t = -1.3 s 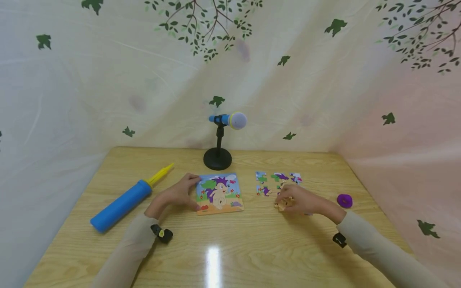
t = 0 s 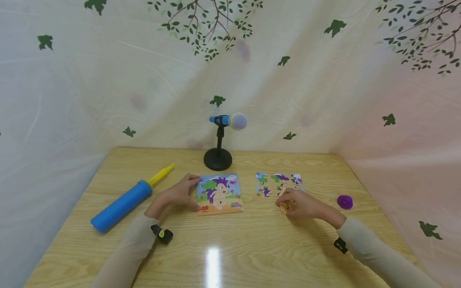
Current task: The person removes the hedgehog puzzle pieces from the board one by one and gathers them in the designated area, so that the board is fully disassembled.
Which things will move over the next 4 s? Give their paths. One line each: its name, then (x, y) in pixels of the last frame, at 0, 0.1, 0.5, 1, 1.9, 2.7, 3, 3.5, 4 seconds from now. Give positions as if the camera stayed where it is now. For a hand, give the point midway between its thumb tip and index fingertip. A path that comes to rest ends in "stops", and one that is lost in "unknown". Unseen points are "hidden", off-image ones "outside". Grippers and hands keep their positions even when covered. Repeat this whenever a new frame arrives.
right hand: (282, 209) (282, 209) (273, 208) (242, 207) (208, 204) stops

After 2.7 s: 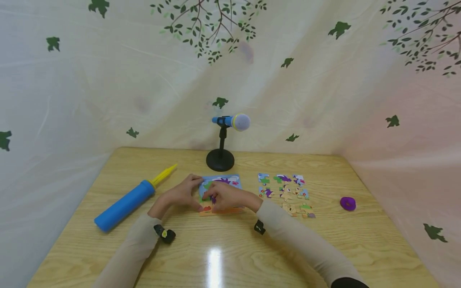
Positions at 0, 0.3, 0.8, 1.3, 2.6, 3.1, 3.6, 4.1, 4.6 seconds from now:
puzzle corner piece with red patch: (207, 208) (207, 208) (207, 208) (207, 208) (258, 204) (267, 207) (267, 211) stops
right hand: (209, 206) (209, 207) (209, 208) (210, 208) (258, 202) (268, 206) (269, 210) stops

